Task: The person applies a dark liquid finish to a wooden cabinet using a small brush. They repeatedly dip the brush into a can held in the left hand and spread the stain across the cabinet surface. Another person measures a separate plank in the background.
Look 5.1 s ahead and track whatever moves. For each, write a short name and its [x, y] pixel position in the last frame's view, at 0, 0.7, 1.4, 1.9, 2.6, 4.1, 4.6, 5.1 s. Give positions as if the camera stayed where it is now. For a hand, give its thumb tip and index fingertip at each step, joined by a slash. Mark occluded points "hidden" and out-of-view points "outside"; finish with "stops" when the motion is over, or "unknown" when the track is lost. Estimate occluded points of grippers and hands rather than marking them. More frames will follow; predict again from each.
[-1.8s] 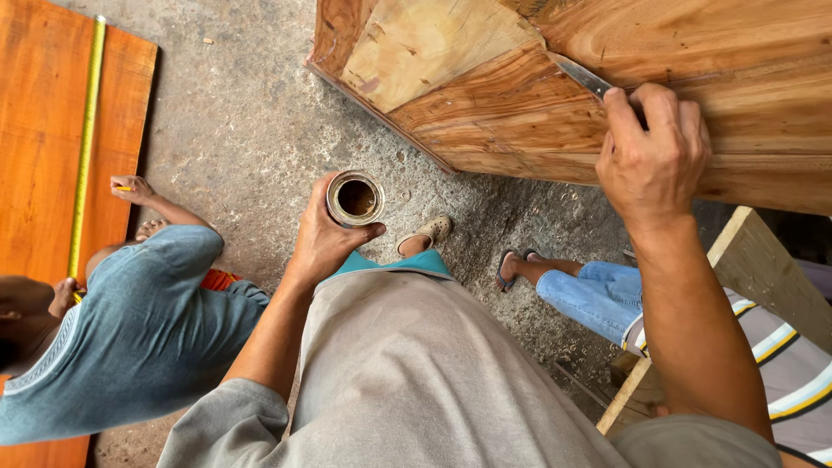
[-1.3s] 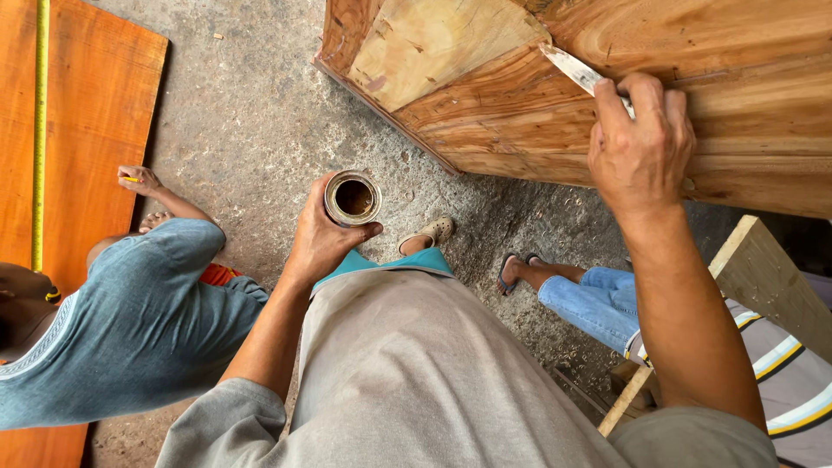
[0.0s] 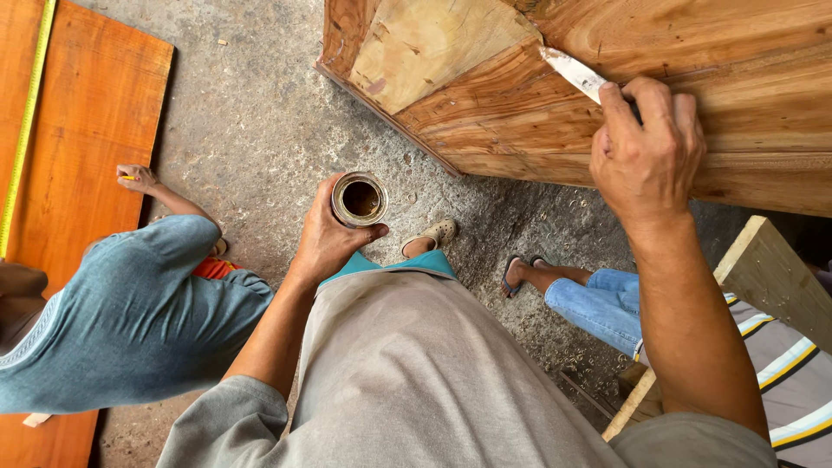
knife with dark handle: [593, 86] [590, 92] [612, 82] [603, 76] [614, 67] [631, 108] [629, 117] [649, 118]
right hand: [620, 123]/[606, 92] [614, 130]/[607, 105] [640, 125]/[626, 95] [629, 113]/[618, 85] [641, 102]/[633, 77] [663, 150]/[654, 126] [658, 157]/[650, 133] [671, 155]/[669, 135]

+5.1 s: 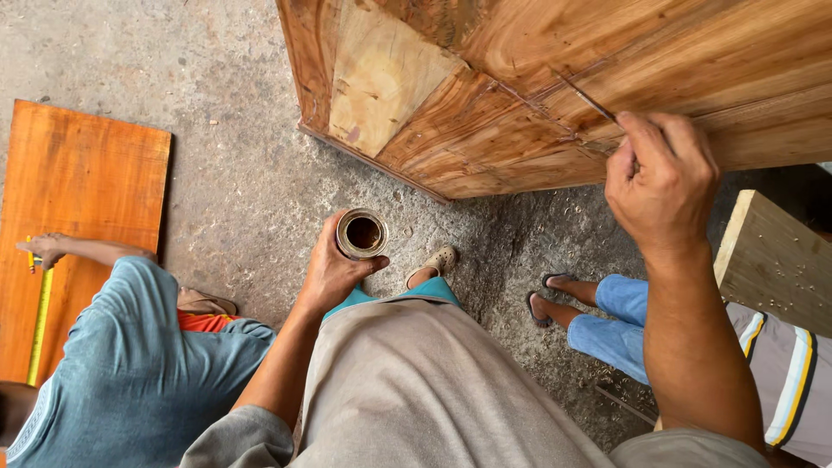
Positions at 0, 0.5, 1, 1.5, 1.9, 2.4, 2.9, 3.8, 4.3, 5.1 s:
small open metal can: [361, 233] [351, 227] [366, 229] [398, 238] [402, 266] [403, 274] [408, 273] [414, 275] [420, 268] [426, 262]
knife with dark handle: [605, 112] [629, 115] [593, 226] [623, 221] [626, 207] [631, 197] [621, 189] [616, 184] [606, 183] [710, 170]
left hand: [387, 259]/[356, 212] [377, 256]/[349, 212] [392, 258]/[366, 208] [421, 269]/[400, 217] [432, 295]/[402, 247] [434, 302]/[400, 254] [437, 301]/[406, 250] [440, 303]/[413, 254] [447, 292]/[414, 246] [454, 289]/[420, 241]
right hand: [635, 142]/[627, 124] [644, 148]/[638, 121] [604, 244]/[609, 227] [630, 239]/[637, 227] [632, 227]/[639, 215] [638, 208]/[651, 197] [630, 209]/[638, 196] [621, 206]/[631, 188] [620, 203]/[627, 189] [707, 185]/[729, 177]

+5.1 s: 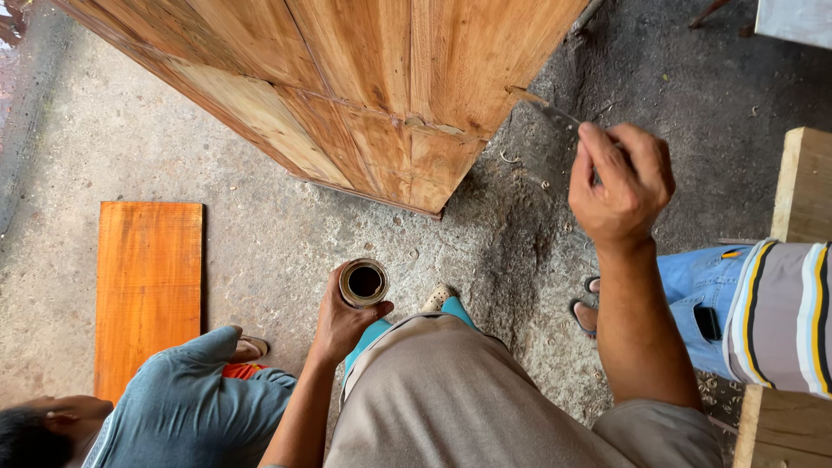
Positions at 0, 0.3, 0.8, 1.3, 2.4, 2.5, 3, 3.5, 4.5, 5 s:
small open metal can: [363, 282] [369, 281] [371, 269] [345, 277] [308, 268] [308, 270] [323, 249] [317, 248] [305, 250] [327, 258]
knife with dark handle: [572, 122] [570, 135] [547, 90] [495, 138] [405, 229] [395, 231] [370, 246] [388, 249] [392, 238] [374, 244]
left hand: [393, 304]/[359, 264] [396, 303]/[366, 263] [397, 292]/[364, 253] [373, 298]/[340, 263] [332, 287]/[298, 253] [331, 287]/[294, 253] [343, 268]/[302, 231] [336, 263]/[298, 228] [325, 268]/[285, 235] [342, 283]/[307, 241]
right hand: [585, 138]/[588, 123] [588, 149]/[592, 129] [540, 141]/[536, 124] [502, 142]/[504, 122] [416, 237]/[409, 224] [406, 238]/[396, 225] [395, 251]/[385, 239] [413, 255]/[400, 248] [396, 248]/[391, 226] [396, 249]/[373, 239]

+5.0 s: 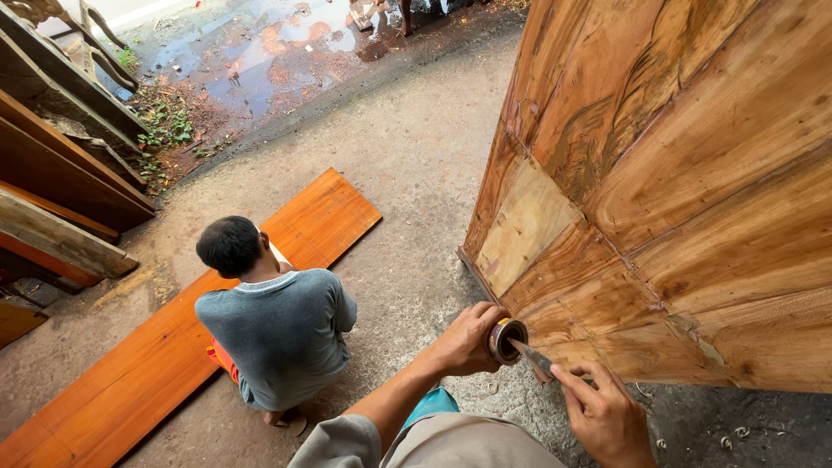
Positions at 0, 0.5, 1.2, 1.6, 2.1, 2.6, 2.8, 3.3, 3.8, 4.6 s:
small open metal can: [508, 341] [500, 339] [506, 327] [511, 341] [512, 363] [517, 366] [518, 364] [516, 354] [514, 364] [509, 365]
knife with dark handle: [549, 368] [562, 374] [575, 390] [572, 388] [549, 371] [546, 397] [541, 395] [542, 391] [539, 396] [529, 397]
left hand: [498, 367]/[509, 315] [497, 369]/[504, 316] [515, 357]/[506, 311] [509, 370]/[512, 318] [507, 363]/[521, 335] [522, 365]/[527, 343] [516, 371]/[528, 339] [512, 358]/[519, 327] [517, 366]/[520, 339] [512, 364]/[520, 338]
right hand: [563, 391]/[551, 365] [577, 396]/[571, 372] [579, 406]/[577, 380] [586, 402]/[586, 389] [583, 397]/[556, 360] [562, 407]/[553, 394] [565, 411]/[553, 400] [556, 406]/[553, 389] [547, 403]/[545, 386] [537, 404]/[523, 397]

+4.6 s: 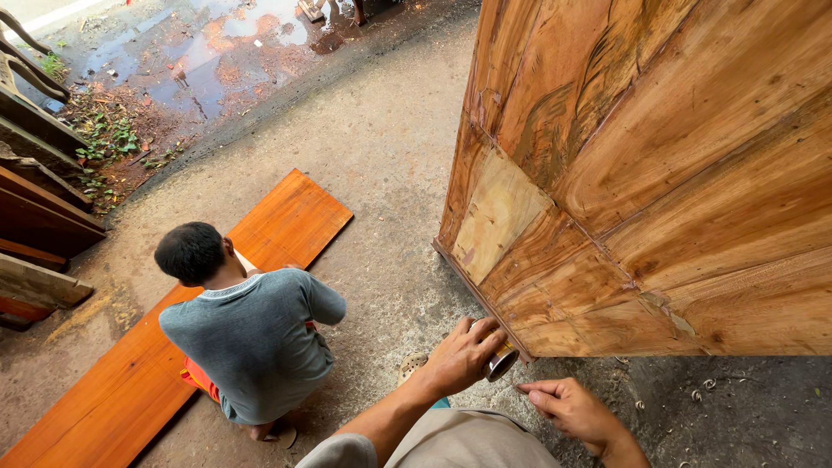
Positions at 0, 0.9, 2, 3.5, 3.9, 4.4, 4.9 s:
small open metal can: [498, 360] [498, 348] [491, 333] [521, 350] [521, 354] [516, 359] [513, 356]
knife with dark handle: [523, 389] [534, 381] [535, 367] [562, 380] [567, 389] [567, 402] [568, 391]
left hand: [501, 359]/[506, 332] [495, 356]/[499, 321] [497, 359]/[492, 311] [521, 365]/[534, 319] [514, 363]/[535, 327] [509, 377]/[530, 332] [506, 376]/[526, 328]
right hand: [530, 395]/[518, 390] [540, 399]/[535, 375] [555, 383]/[549, 367] [578, 399]/[571, 378] [585, 399]/[578, 386] [605, 434]/[583, 416] [595, 421]/[585, 395]

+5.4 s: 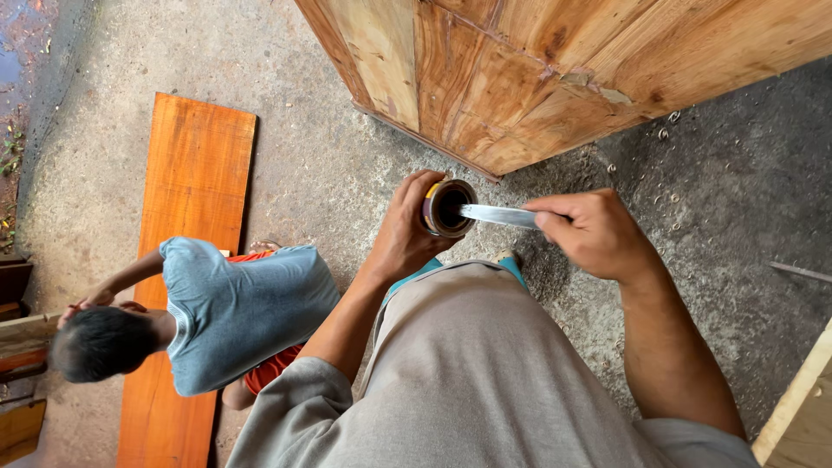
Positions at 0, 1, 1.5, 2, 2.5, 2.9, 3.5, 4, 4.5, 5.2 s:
small open metal can: [449, 208] [423, 214] [410, 209] [415, 203] [416, 205] [419, 208] [418, 209] [420, 209] [424, 211] [411, 213]
knife with dark handle: [515, 217] [666, 152] [691, 100] [694, 97] [687, 94] [698, 83] [701, 91] [670, 107] [659, 116] [674, 42]
left hand: [463, 232]/[444, 173] [450, 240]/[421, 185] [433, 235]/[412, 181] [434, 235]/[417, 181] [435, 236]/[420, 182] [436, 238]/[418, 183] [436, 240]/[420, 185] [435, 241]/[422, 186] [439, 244]/[422, 187] [433, 242]/[412, 192]
right hand: [545, 216]/[529, 211] [688, 173]/[687, 153] [703, 138]/[715, 105] [713, 133]/[720, 99] [702, 126]/[711, 97] [721, 116]/[722, 100] [720, 125]/[726, 93] [691, 137]/[697, 108] [687, 148]/[684, 125] [711, 76]/[699, 42]

